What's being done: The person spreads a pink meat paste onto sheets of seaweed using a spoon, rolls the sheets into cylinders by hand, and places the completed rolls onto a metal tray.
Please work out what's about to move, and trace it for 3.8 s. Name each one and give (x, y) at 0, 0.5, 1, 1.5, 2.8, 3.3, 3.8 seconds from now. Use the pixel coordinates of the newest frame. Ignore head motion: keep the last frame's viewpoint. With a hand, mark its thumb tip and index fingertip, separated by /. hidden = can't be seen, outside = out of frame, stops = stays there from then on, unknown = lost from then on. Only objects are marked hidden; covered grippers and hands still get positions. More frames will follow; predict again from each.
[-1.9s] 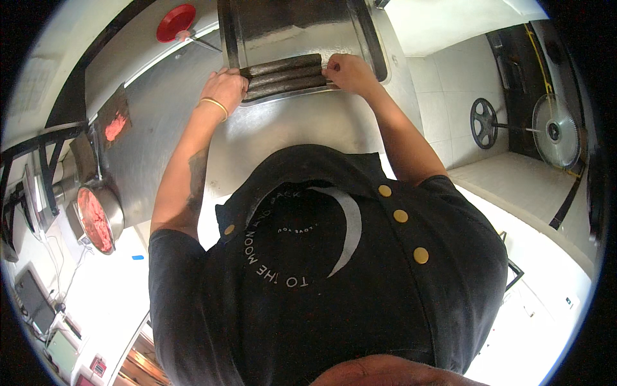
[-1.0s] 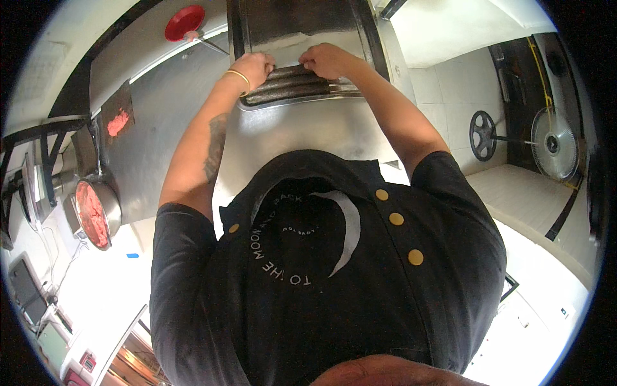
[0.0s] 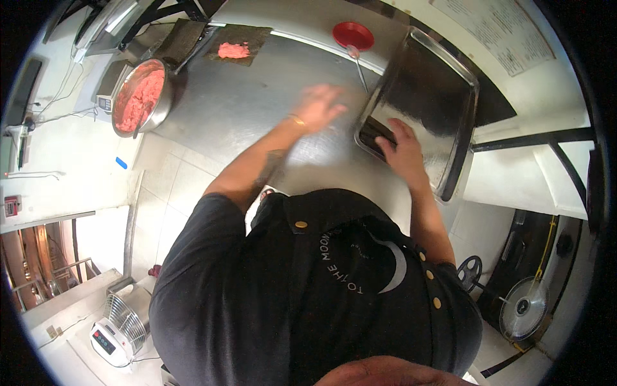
seaweed sheet with pink meat paste: (238, 45) (242, 44) (257, 97) (260, 110) (263, 132) stops
metal spoon: (359, 66) (359, 66) (359, 66) (367, 63) (262, 125) (268, 145) (264, 142)
left hand: (341, 109)/(339, 90) (227, 67)/(223, 55) (240, 126)/(232, 103) (251, 142)/(227, 110) (245, 114)/(259, 112) stops
right hand: (380, 140)/(390, 121) (254, 84)/(261, 66) (268, 153)/(272, 135) (367, 76)/(373, 76) (281, 136)/(276, 127) (293, 159)/(287, 150) (289, 155)/(282, 144)

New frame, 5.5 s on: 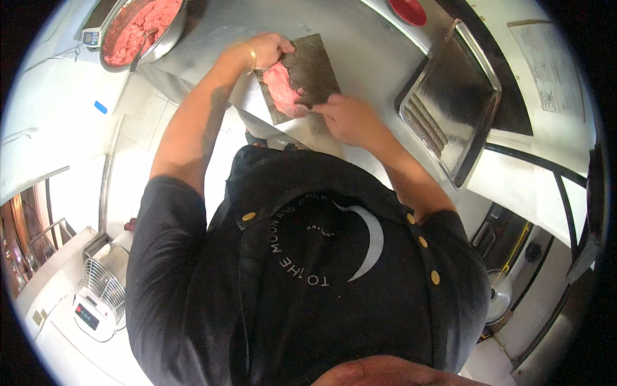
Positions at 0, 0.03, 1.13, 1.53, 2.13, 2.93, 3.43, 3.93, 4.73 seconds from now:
metal spoon: (305, 110) (307, 111) (282, 74) (285, 52) (293, 97) (295, 103) (294, 109) (299, 89) (321, 94)
left hand: (275, 49)/(287, 47) (273, 47)/(285, 44) (274, 136)/(277, 125) (273, 139)/(277, 127) (279, 53)/(290, 52) stops
right hand: (330, 110)/(319, 104) (333, 110)/(322, 103) (306, 69)/(292, 64) (308, 58)/(296, 55) (313, 93)/(308, 94) (314, 113)/(308, 108) (315, 111)/(309, 108) (321, 97)/(317, 95) (342, 106)/(336, 99)

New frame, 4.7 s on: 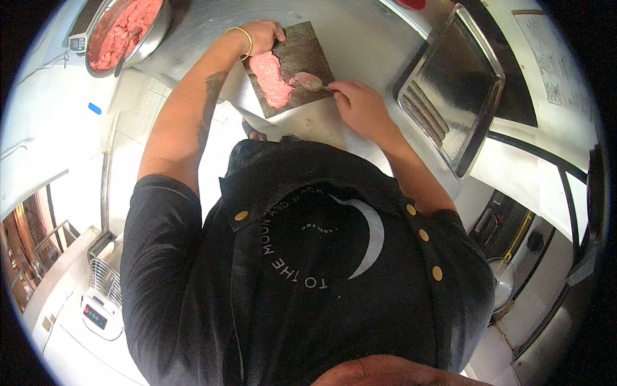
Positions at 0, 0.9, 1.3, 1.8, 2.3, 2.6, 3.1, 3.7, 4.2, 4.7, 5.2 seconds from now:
seaweed sheet with pink meat paste: (288, 69) (289, 68) (282, 68) (283, 67) (306, 83) (309, 96) (301, 87) (311, 89) stops
metal spoon: (314, 84) (302, 93) (292, 62) (307, 16) (337, 64) (341, 82) (307, 91) (342, 80) (345, 75) (321, 79) (332, 35)
left hand: (267, 39)/(280, 38) (265, 36)/(281, 38) (277, 39)/(288, 37) (340, 124)/(338, 86) (320, 160)/(330, 125) (311, 158)/(316, 126) (328, 157)/(334, 114) (326, 158)/(335, 114) (329, 157)/(334, 114) (330, 158)/(336, 115) (324, 158)/(335, 117)
right hand: (337, 95)/(331, 87) (325, 97)/(316, 91) (319, 76)/(312, 68) (319, 31)/(321, 32) (342, 80)/(345, 79) (342, 103)/(345, 101) (326, 108)/(323, 98) (363, 96)/(358, 87) (362, 103)/(357, 86) (344, 98)/(337, 79) (336, 57)/(343, 39)

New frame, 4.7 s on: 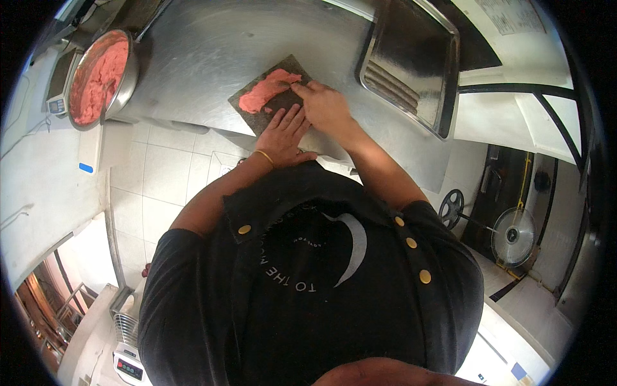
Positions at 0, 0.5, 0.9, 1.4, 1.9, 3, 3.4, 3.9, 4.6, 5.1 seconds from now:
seaweed sheet with pink meat paste: (277, 96) (278, 97) (271, 100) (263, 88) (264, 89) (261, 89) hidden hidden (261, 91) (261, 90)
metal spoon: (284, 85) (284, 43) (315, 72) (273, 53) (285, 80) (284, 89) (279, 80) (278, 43) (283, 57) (290, 84)
left hand: (315, 156)/(309, 114) (309, 157)/(308, 116) (264, 138)/(259, 117) (254, 97)/(244, 72) (261, 105)/(248, 76) (260, 109)/(246, 76) unknown
right hand: (310, 96)/(299, 81) (293, 62)/(295, 44) (323, 94)/(326, 70) (294, 52)/(288, 51) (307, 79)/(302, 79) (309, 89)/(296, 86) (305, 69)/(290, 67) (303, 50)/(289, 47) (308, 51)/(295, 51) (313, 83)/(299, 83)

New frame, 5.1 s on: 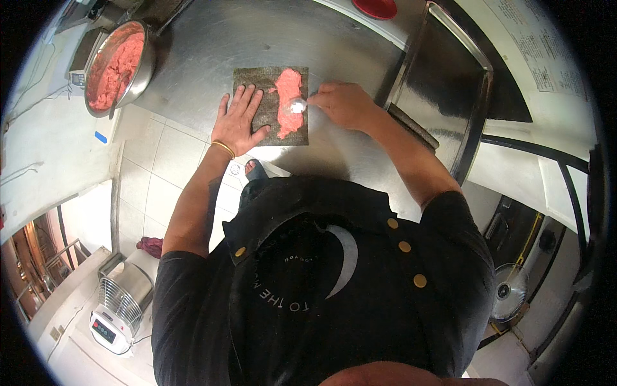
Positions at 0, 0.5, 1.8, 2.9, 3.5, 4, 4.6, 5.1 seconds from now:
metal spoon: (301, 105) (302, 70) (298, 100) (282, 117) (294, 133) (286, 119) (283, 99) (280, 88)
right hand: (325, 109)/(311, 105) (325, 80)/(313, 75) (328, 106)/(314, 102) (280, 147)/(286, 132) (285, 160)/(294, 144) (280, 150)/(287, 136) (288, 129)/(293, 120) (304, 98)/(300, 94)

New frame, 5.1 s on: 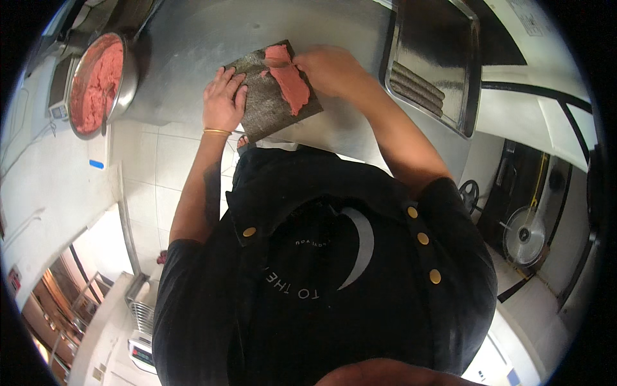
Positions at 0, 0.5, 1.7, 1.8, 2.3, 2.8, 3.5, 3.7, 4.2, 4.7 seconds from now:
metal spoon: (281, 64) (295, 88) (321, 76) (320, 76) (303, 70) (319, 89) (315, 101) (309, 84) (316, 110) (312, 99)
left hand: (246, 89)/(243, 76) (251, 93)/(244, 74) (275, 60)/(284, 54) (283, 55)/(291, 55) (286, 51)/(291, 52) (285, 53)/(293, 53) (280, 123)/(258, 93) (281, 124)/(259, 94) (280, 124)/(256, 95) (271, 106)/(247, 79)
right hand: (309, 69)/(302, 66) (322, 86)/(315, 86) (345, 85)/(332, 76) (341, 82)/(329, 73) (326, 89)/(315, 78) (345, 105)/(333, 95) (349, 98)/(332, 94) (344, 86)/(326, 84) (341, 101)/(328, 102) (334, 96)/(322, 97)

